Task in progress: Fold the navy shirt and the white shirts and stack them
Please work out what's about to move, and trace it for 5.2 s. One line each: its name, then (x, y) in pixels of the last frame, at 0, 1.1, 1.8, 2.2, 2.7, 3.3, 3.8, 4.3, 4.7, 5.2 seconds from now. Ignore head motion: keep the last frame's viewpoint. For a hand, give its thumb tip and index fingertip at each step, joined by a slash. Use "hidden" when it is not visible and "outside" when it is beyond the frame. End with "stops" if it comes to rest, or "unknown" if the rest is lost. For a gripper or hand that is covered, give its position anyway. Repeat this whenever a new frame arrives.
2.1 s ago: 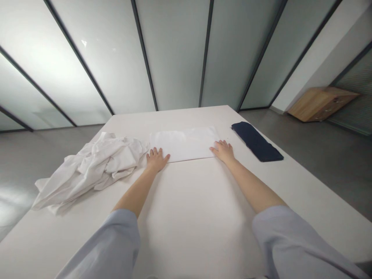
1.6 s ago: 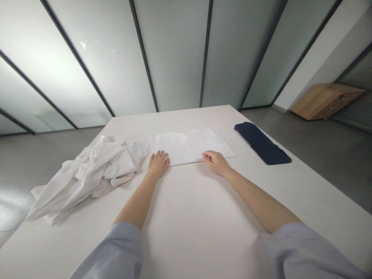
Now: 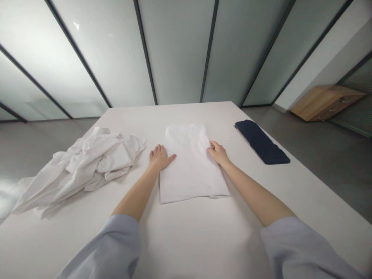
white shirt: (189, 161) (185, 158) (187, 160) (187, 159) (187, 159) (184, 115) (183, 143) (185, 146) stops
left hand: (174, 155)/(163, 146) (169, 144)/(162, 140) (168, 150)/(169, 140) (170, 151)/(170, 142) (169, 149)/(169, 148) (162, 109)/(163, 102) (167, 161)/(171, 152) (162, 160)/(169, 150) (164, 154)/(166, 152) (164, 156)/(169, 151)
right hand: (208, 149)/(207, 142) (204, 147)/(203, 141) (206, 149)/(202, 141) (207, 152)/(202, 142) (209, 149)/(204, 143) (213, 111)/(210, 105) (209, 157)/(202, 152) (206, 162)/(200, 152) (204, 157)/(202, 151) (205, 160)/(201, 149)

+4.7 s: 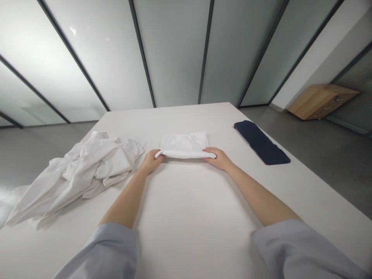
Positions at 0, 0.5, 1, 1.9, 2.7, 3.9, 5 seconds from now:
white shirt: (185, 146) (185, 148) (185, 147) (185, 150) (184, 152) (185, 154) (204, 154)
left hand: (164, 157)/(166, 155) (163, 159)/(168, 154) (164, 157)/(165, 154) (162, 151)/(161, 157) (155, 151)/(155, 144) (168, 147)/(166, 144) (157, 144)/(157, 141)
right hand: (204, 159)/(201, 152) (205, 162)/(201, 151) (206, 156)/(202, 152) (206, 149)/(209, 155) (212, 148)/(213, 138) (202, 146)/(201, 146) (204, 147)/(211, 149)

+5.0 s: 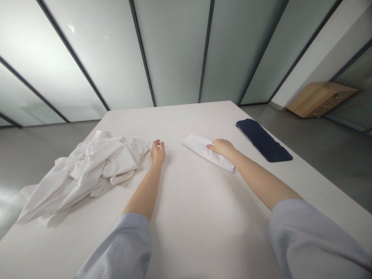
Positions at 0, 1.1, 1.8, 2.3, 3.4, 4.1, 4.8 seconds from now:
white shirt: (208, 153) (263, 134) (267, 136) stops
left hand: (161, 143)/(160, 140) (162, 143)/(158, 139) (167, 146)/(167, 145) (170, 149)/(169, 147) (170, 150)/(170, 148) (170, 150)/(169, 149) (128, 151)/(126, 144)
right hand: (207, 146)/(213, 148) (264, 130)/(272, 129) (226, 141)/(225, 137) (204, 151)/(202, 147) stops

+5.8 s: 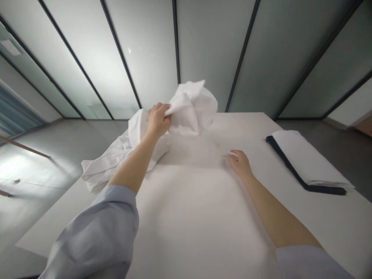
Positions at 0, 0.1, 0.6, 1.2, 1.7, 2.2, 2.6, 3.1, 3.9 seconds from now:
white shirt: (174, 116) (195, 131) (209, 153) (212, 157) (216, 158) (214, 178) (213, 173) (218, 160) (216, 160)
left hand: (167, 117)/(169, 110) (188, 135)/(192, 129) (202, 170)/(201, 163) (190, 164)/(194, 159) (202, 165)/(191, 153) (184, 154)/(179, 147) (190, 155)/(188, 154) (195, 156)/(195, 153) (198, 165)/(185, 152)
right hand: (230, 155)/(229, 152) (241, 152)/(239, 149) (254, 151)/(268, 142) (223, 162)/(226, 154) (226, 161)/(231, 162) (208, 177)/(205, 171) (206, 169)/(206, 157) (207, 152)/(214, 148) (229, 161)/(233, 154)

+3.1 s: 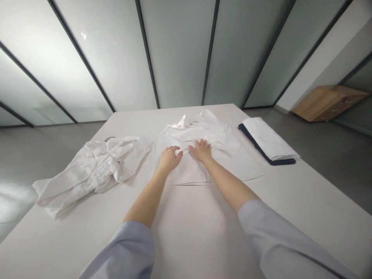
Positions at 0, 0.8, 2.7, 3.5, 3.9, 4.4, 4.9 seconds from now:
white shirt: (201, 153) (199, 153) (188, 165) (196, 166) (196, 169) (192, 174) (194, 185)
left hand: (179, 152)/(178, 149) (183, 160)/(169, 149) unknown
right hand: (190, 146)/(196, 142) (211, 152)/(213, 145) (196, 155)/(195, 148) (224, 144)/(223, 147) (236, 138)/(234, 134) (205, 152)/(205, 145) (203, 147)/(204, 143)

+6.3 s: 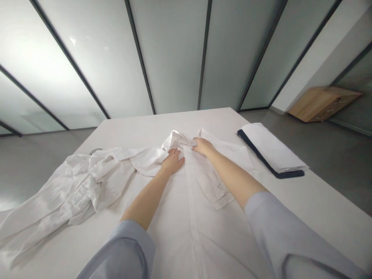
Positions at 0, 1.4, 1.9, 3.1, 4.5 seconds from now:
white shirt: (189, 198) (188, 191) (188, 194) (191, 188) (193, 182)
left hand: (183, 158)/(180, 152) (169, 146)/(157, 142) (179, 159)/(176, 154) (178, 170)/(176, 161) (187, 166)/(178, 155)
right hand: (193, 147)/(194, 139) (193, 147)/(201, 141) (198, 147)/(199, 146) (201, 165)/(200, 158) (224, 159)/(221, 160)

